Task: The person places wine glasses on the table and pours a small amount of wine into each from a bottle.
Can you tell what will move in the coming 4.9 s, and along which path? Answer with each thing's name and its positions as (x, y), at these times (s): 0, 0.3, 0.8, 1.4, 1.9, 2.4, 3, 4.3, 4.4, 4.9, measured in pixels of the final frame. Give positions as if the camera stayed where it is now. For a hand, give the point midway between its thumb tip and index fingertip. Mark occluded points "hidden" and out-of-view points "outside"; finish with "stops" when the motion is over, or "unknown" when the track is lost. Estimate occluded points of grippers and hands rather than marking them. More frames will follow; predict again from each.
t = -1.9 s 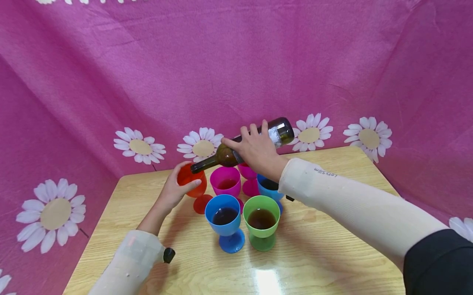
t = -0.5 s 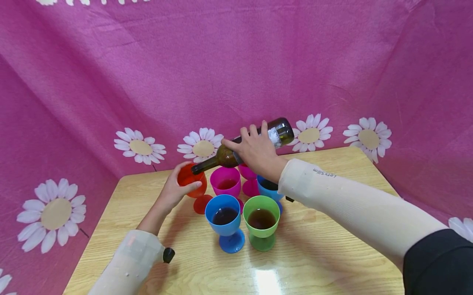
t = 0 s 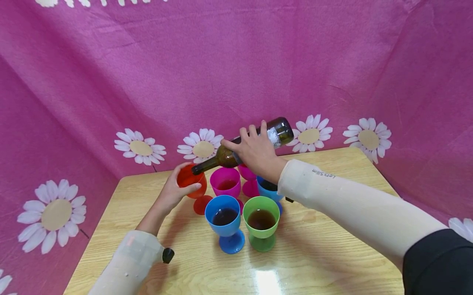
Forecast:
dark green glass wine bottle: (244, 146) (243, 145) (243, 145) (242, 145) (241, 144) (241, 144) (243, 145) (255, 144) (258, 144) (267, 145)

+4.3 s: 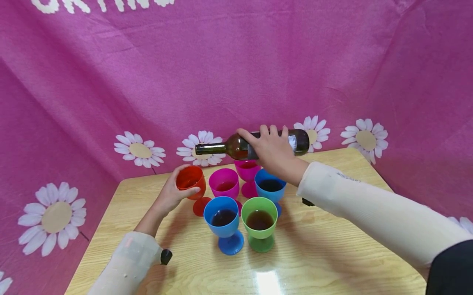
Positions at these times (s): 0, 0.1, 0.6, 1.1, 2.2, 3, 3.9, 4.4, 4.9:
dark green glass wine bottle: (253, 145) (255, 145) (264, 146) (277, 147) (298, 160) (311, 170) (319, 172) (319, 171) hidden
right hand: (249, 148) (250, 148) (261, 147) (273, 147) (296, 159) (307, 166) (316, 168) (317, 168) unknown

